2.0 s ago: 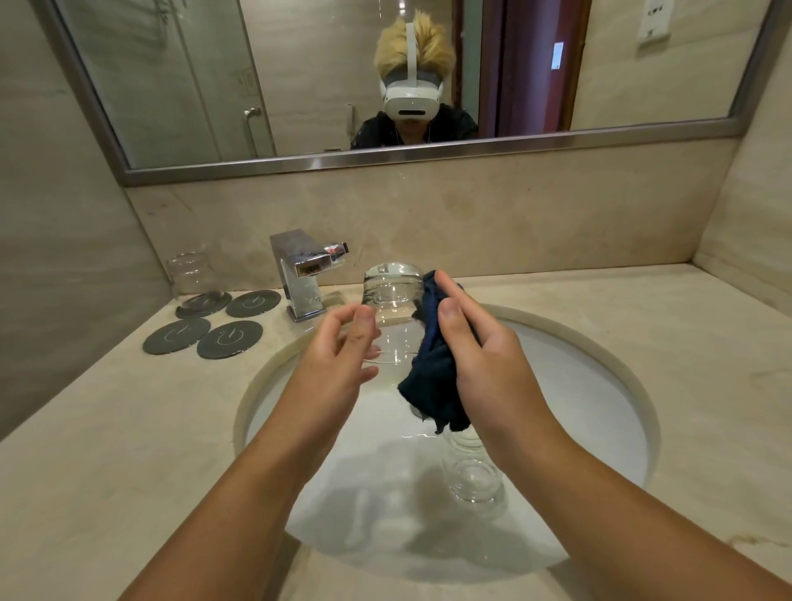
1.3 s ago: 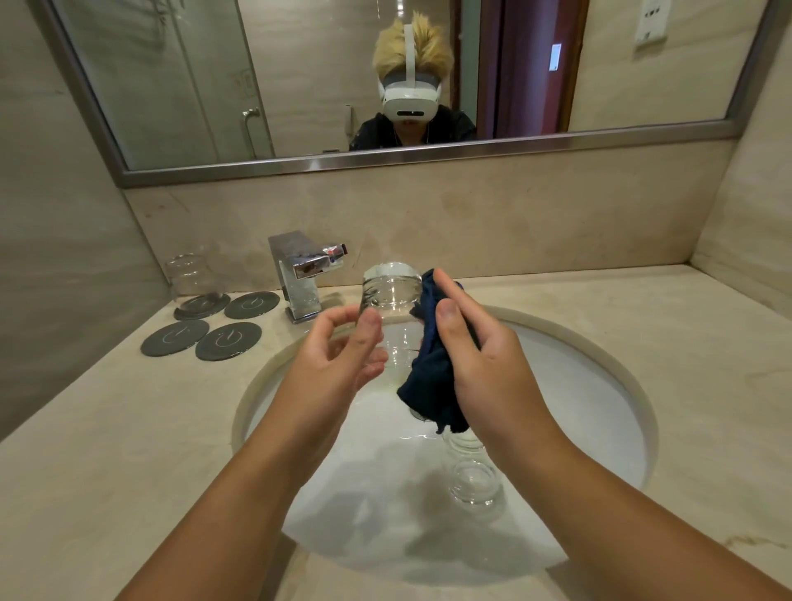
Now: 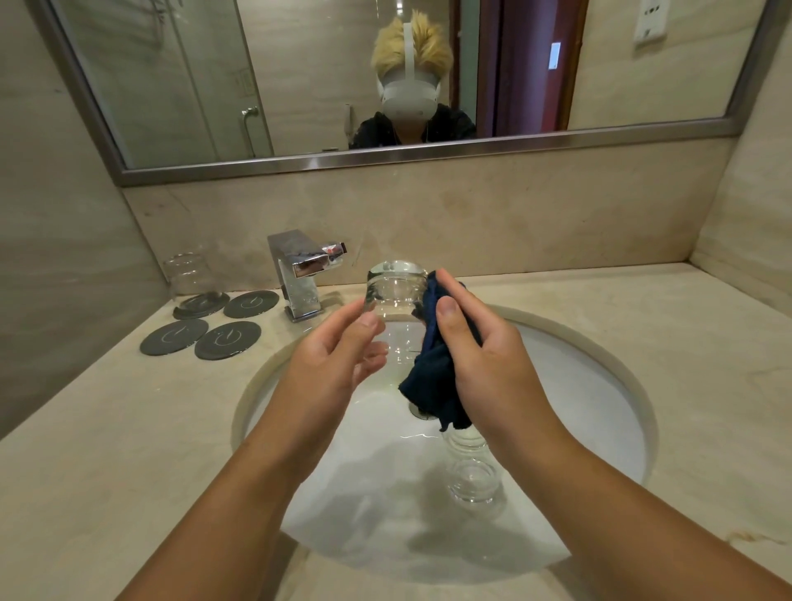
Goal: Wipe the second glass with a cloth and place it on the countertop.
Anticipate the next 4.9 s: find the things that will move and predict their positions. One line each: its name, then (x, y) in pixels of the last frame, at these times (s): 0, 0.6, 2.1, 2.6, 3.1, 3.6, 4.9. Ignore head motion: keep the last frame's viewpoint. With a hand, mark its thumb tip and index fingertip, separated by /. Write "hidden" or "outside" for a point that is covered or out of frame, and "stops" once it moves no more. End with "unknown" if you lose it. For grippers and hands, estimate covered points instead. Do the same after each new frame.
left hand: (374, 313)/(378, 297) (378, 313)/(377, 299) (385, 312)/(379, 308) (374, 314)/(378, 307) (399, 325)/(384, 311) (399, 325)/(383, 305) (396, 320)/(390, 315)

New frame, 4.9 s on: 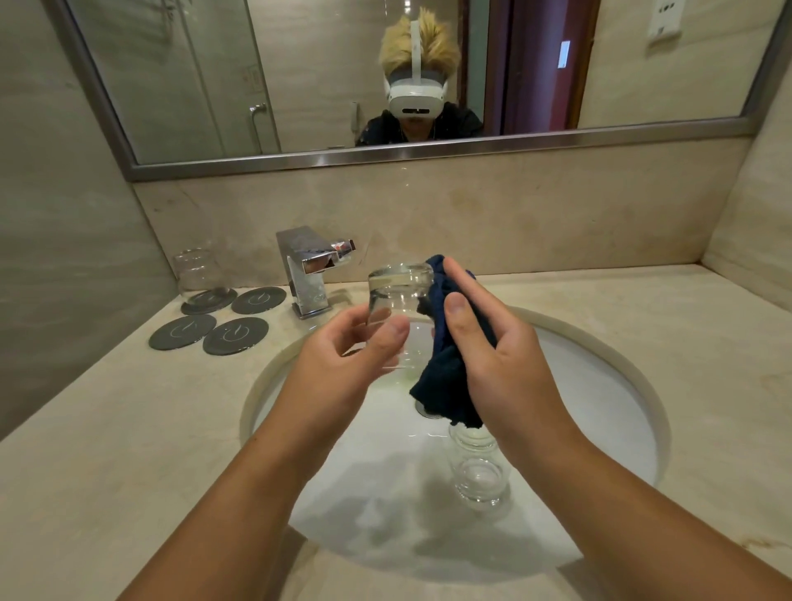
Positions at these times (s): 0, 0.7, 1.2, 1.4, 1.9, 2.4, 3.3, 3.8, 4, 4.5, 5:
clear drinking glass: (402, 313) (407, 300) (404, 313) (407, 306) (404, 299) (400, 314) (394, 322) (397, 321) (387, 326) (354, 310) (363, 302)
dark blue cloth: (447, 356) (456, 358) (447, 353) (454, 359) (446, 355) (442, 353) (438, 357) (440, 356) (433, 363) (458, 345) (429, 376)
left hand: (408, 318)/(401, 313) (401, 303)/(406, 310) (407, 318)/(420, 319) (417, 312)/(404, 306) (415, 325)/(375, 283) (425, 320)/(393, 294) (409, 323)/(403, 314) (398, 303)/(390, 304) (401, 312)/(399, 319) (337, 284)/(347, 296) (335, 275)/(357, 283)
right hand: (450, 297)/(443, 259) (457, 284)/(448, 254) (448, 302)/(445, 258) (454, 287)/(444, 258) (450, 294)/(445, 240) (438, 306)/(437, 249) (432, 309)/(437, 250) (438, 305)/(445, 247) (424, 318)/(429, 255) (447, 304)/(446, 268) (402, 348)/(380, 300)

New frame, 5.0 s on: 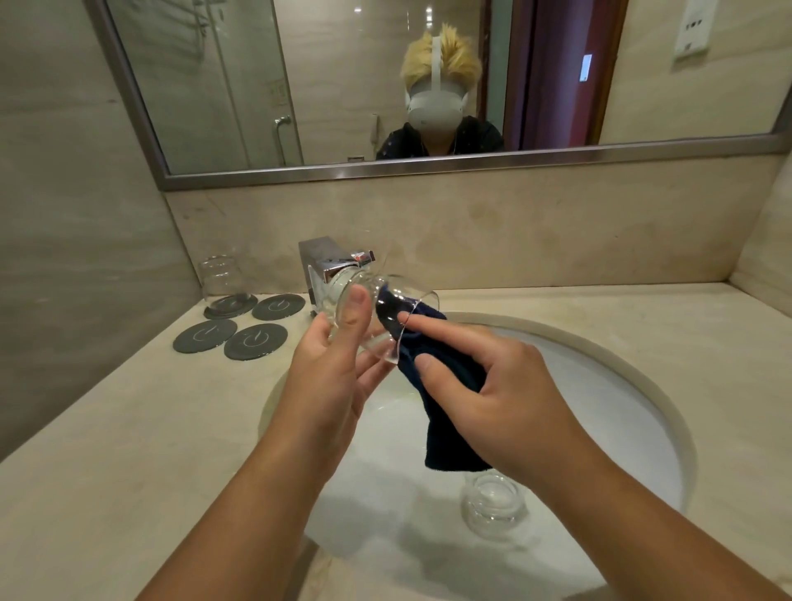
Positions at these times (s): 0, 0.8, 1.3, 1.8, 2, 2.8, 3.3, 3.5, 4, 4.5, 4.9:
clear drinking glass: (384, 313) (412, 317) (424, 311) (431, 311) (427, 309) (418, 316) (421, 315) (415, 319) (422, 316) (424, 313) (416, 318)
dark blue cloth: (448, 390) (456, 430) (451, 415) (474, 416) (468, 412) (458, 420) (460, 417) (451, 425) (455, 419) (467, 413) (464, 422)
left hand: (358, 287)/(377, 295) (415, 317)/(403, 309) (420, 322)/(380, 276) (429, 342)/(419, 289) (427, 326)/(409, 276) (441, 327)/(413, 293) (430, 330)/(405, 280) (431, 329)/(417, 306) (435, 327)/(394, 280) (427, 339)/(399, 278) (435, 332)/(393, 294)
right hand: (422, 361)/(401, 313) (410, 406)/(385, 318) (409, 366)/(405, 311) (437, 378)/(411, 300) (434, 377)/(406, 305) (421, 388)/(394, 326) (414, 379)/(404, 317) (410, 389)/(391, 332) (415, 379)/(400, 324) (423, 370)/(408, 317) (412, 381)/(394, 325)

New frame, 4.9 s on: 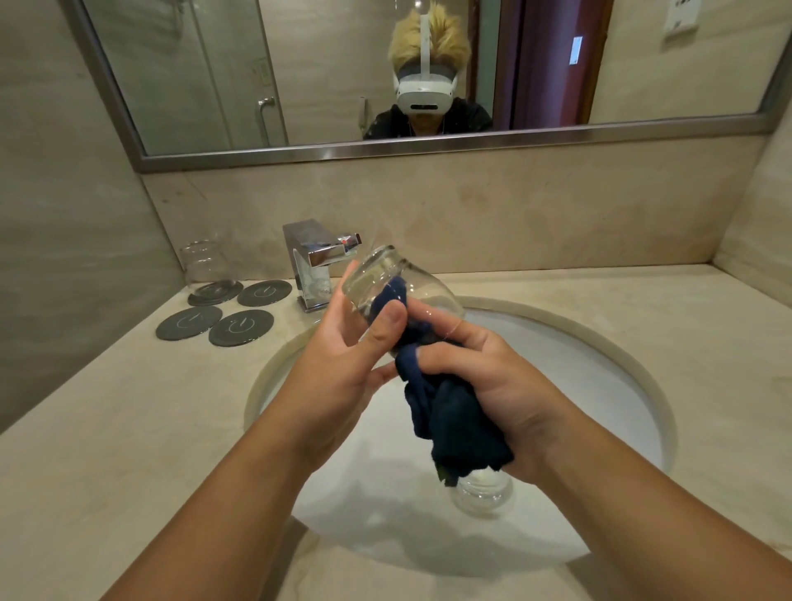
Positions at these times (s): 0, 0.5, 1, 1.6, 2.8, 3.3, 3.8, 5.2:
dark blue cloth: (450, 401) (438, 411) (438, 408) (439, 409) (443, 417) (450, 406) (452, 400) (448, 414)
left hand: (420, 310)/(379, 276) (406, 305)/(398, 291) (410, 307)/(400, 287) (418, 307)/(392, 279) (412, 304)/(385, 281) (402, 305)/(401, 275) (401, 316)/(399, 285) (414, 307)/(393, 277)
right hand: (398, 362)/(379, 305) (385, 376)/(372, 320) (392, 365)/(380, 315) (386, 373)/(376, 322) (389, 382)/(370, 324) (404, 370)/(382, 301) (410, 359)/(389, 297) (396, 379)/(369, 300)

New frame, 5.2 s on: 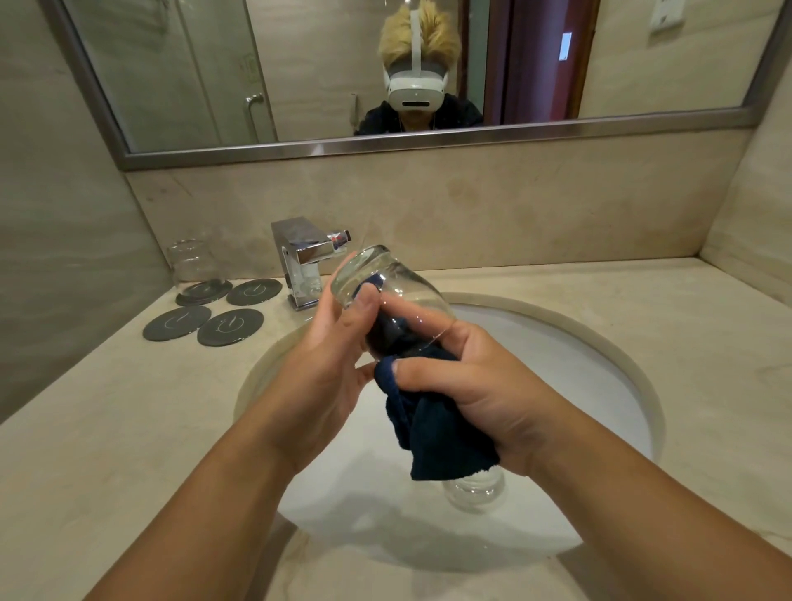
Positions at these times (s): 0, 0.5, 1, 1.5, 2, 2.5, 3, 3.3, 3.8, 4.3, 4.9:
clear drinking glass: (391, 301) (400, 290) (400, 285) (387, 285) (378, 288) (372, 299) (377, 297) (377, 298) (374, 306) (387, 306) (394, 306)
dark blue cloth: (437, 410) (446, 396) (448, 390) (445, 389) (439, 382) (433, 382) (441, 376) (444, 371) (448, 371) (461, 365) (459, 357)
left hand: (401, 303)/(382, 273) (395, 309)/(378, 253) (394, 312)/(390, 257) (383, 306)/(381, 273) (384, 299)/(380, 280) (376, 289)/(384, 285) (373, 291)/(376, 268) (380, 288)/(378, 281) (352, 272)/(377, 282) (388, 316)/(365, 260) (360, 291)/(382, 306)
right hand: (383, 376)/(356, 297) (398, 356)/(374, 283) (394, 355)/(382, 278) (402, 348)/(377, 281) (392, 348)/(384, 288) (394, 341)/(382, 303) (401, 330)/(391, 297) (412, 323)/(398, 296) (413, 327)/(399, 301) (434, 314)/(414, 293) (437, 310)/(421, 290)

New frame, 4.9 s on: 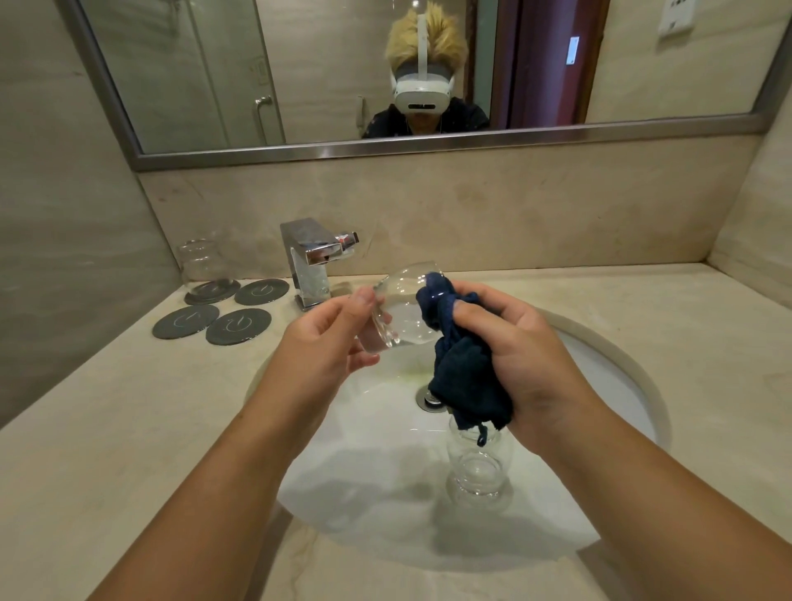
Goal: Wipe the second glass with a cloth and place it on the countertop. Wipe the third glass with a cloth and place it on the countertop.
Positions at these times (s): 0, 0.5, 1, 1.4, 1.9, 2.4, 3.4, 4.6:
clear drinking glass: (402, 307) (421, 314) (388, 312) (401, 315) (371, 307) (251, 284) (247, 263) (256, 266)
dark blue cloth: (467, 359) (479, 349) (478, 373) (457, 388) (446, 400) (376, 357) (351, 343) (514, 370)
left hand: (370, 292)/(390, 308) (419, 346)/(396, 303) (392, 305)/(349, 274) (404, 312)/(360, 280) (400, 320)/(371, 296) (294, 295)/(260, 275) (275, 270)/(243, 264) (395, 391)/(386, 356)
right hand: (445, 312)/(430, 292) (462, 297)/(455, 280) (459, 323)/(439, 310) (438, 308)/(413, 327) (429, 321)/(414, 324) (345, 322)/(326, 307) (324, 322)/(311, 321) (496, 322)/(483, 314)

